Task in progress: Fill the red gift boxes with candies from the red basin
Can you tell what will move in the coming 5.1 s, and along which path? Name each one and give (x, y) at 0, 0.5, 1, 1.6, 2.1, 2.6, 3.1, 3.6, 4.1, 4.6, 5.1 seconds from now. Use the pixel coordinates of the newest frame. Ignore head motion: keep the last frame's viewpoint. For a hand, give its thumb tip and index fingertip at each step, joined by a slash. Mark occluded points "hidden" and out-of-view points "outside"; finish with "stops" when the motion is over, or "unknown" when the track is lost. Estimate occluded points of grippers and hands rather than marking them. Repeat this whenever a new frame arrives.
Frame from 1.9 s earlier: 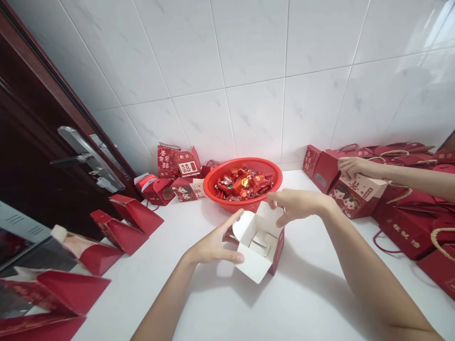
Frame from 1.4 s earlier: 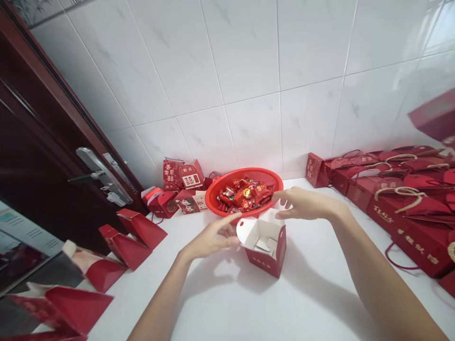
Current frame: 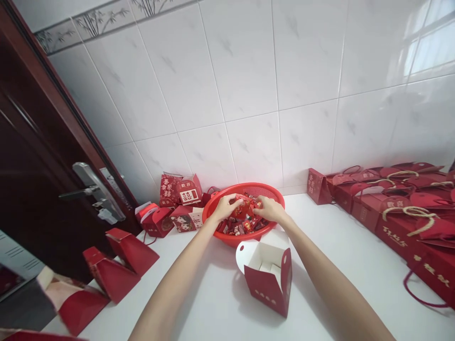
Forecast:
left hand: (242, 200)/(244, 198) (240, 233)/(241, 233) (243, 226)/(250, 215) (249, 218)/(251, 194) (250, 215)/(248, 195) (248, 214)/(248, 216) (260, 229)/(263, 222) (253, 191)/(239, 202) (252, 192)/(246, 201) (251, 193)/(249, 199) (240, 188)/(241, 197)
right hand: (254, 209)/(255, 203) (255, 211)/(257, 209) (254, 211)/(256, 211) (251, 210)/(252, 206) (258, 203)/(256, 202) (258, 192)/(262, 196) (262, 201)/(261, 188) (261, 194)/(264, 192) (253, 202)/(256, 202) stops

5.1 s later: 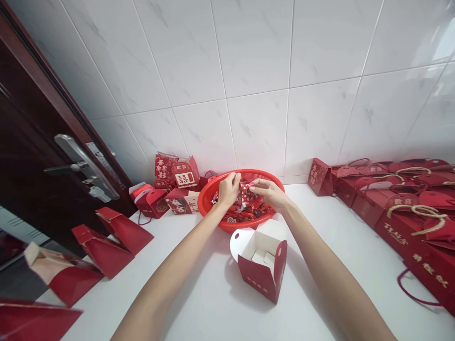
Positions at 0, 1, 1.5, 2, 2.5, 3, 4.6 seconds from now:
handful of red wrapped candies: (248, 191) (257, 185) (254, 185) (255, 210) (265, 254) (262, 266) (264, 279)
left hand: (239, 174)/(238, 184) (246, 214)/(251, 208) (248, 197)/(251, 182) (251, 226)/(257, 204) (242, 270)/(242, 249) (239, 284)/(247, 245) (247, 273)/(250, 243)
right hand: (250, 187)/(253, 188) (258, 177)/(261, 178) (257, 177)/(261, 178) (255, 205)/(255, 203) (267, 240)/(264, 247) (258, 247)/(252, 248) (285, 295)/(271, 280)

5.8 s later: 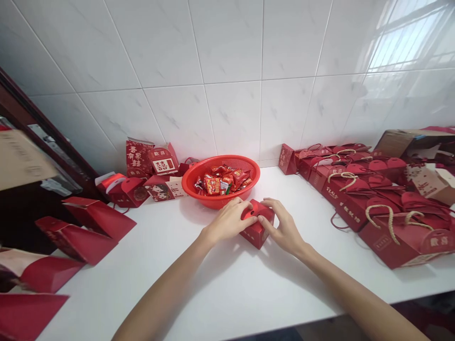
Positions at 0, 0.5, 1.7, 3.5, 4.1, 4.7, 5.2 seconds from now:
red gift box with white interior and rounded flaps: (257, 224) (258, 221) hidden (349, 157) stops
left hand: (256, 217)/(253, 213) (252, 223)/(253, 205) (248, 223)/(252, 218) (251, 228)/(255, 225) (248, 232)/(253, 230) unknown
right hand: (261, 216)/(259, 206) (253, 226)/(254, 207) unknown

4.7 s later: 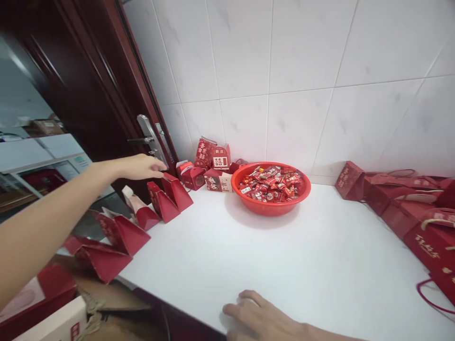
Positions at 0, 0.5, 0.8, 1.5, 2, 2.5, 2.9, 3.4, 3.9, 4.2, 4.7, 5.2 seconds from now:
red and cream gift box with cartoon couple: (141, 211) (141, 211) (143, 209) (250, 224) (260, 226) stops
handful of red wrapped candies and snack packets: hidden hidden hidden hidden hidden hidden hidden hidden (272, 173) (274, 172) (281, 174) (282, 176)
right hand: outside/(228, 336) outside/(228, 325) outside/(227, 318) (244, 313)/(235, 287) (274, 245)/(265, 241) (277, 179)/(270, 171) (275, 185)/(267, 178) (276, 189)/(268, 181) (273, 175)/(274, 174) (275, 172)/(277, 172) (284, 165)/(287, 167) (284, 173)/(284, 168)

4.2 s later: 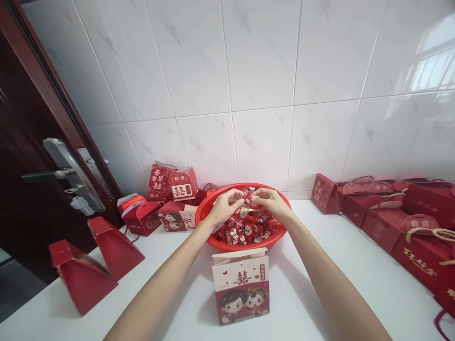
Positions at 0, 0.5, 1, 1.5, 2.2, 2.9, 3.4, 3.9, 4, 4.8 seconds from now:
handful of red wrapped candies and snack packets: (250, 199) (259, 200) (260, 202) (251, 201) (257, 203) (258, 207) (256, 204) (255, 206) (255, 205) (260, 205)
left hand: (245, 202)/(244, 200) (253, 234)/(265, 217) (246, 212)/(254, 206) (241, 197)/(242, 194) (240, 218)/(243, 220) (243, 214)/(241, 214) (241, 200)/(239, 201) (243, 203)/(244, 198) (243, 203)/(244, 197) (231, 223)/(238, 217)
right hand: (250, 199)/(253, 199) (260, 188)/(263, 191) (262, 198)/(261, 191) (254, 206)/(252, 196) (256, 200)/(258, 192) (255, 199)/(256, 194) (255, 200)/(256, 192) (254, 204)/(255, 195) (254, 205)/(256, 195) (256, 203)/(259, 194)

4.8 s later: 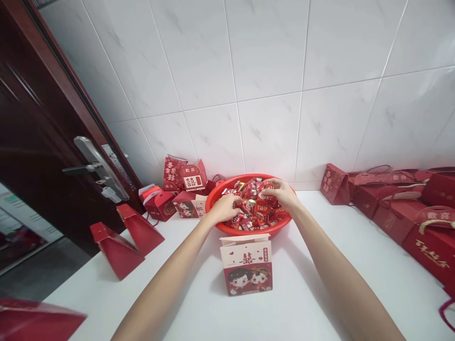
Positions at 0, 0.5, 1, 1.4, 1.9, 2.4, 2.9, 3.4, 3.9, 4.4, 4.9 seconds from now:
handful of red wrapped candies and snack packets: (265, 195) (267, 191) (271, 197) (261, 200) (261, 197) (260, 195) (267, 197) (274, 198) (250, 223) (242, 232) (242, 232)
left hand: (238, 211)/(245, 206) (242, 207)/(243, 207) (238, 191)/(235, 194) (234, 194)/(230, 196) (229, 190)/(227, 192) (235, 190)/(231, 192) (236, 231)/(230, 233) (250, 243)/(248, 228) (252, 261)/(260, 222) (251, 262)/(259, 239) (252, 259)/(256, 238)
right hand: (261, 193)/(264, 184) (264, 188)/(268, 182) (269, 192)/(275, 187) (265, 194)/(271, 188) (265, 191)/(269, 183) (260, 193)/(266, 182) (274, 199)/(277, 178) (290, 198)/(291, 174) (252, 229)/(241, 213) (252, 241)/(241, 227) (251, 247)/(246, 232)

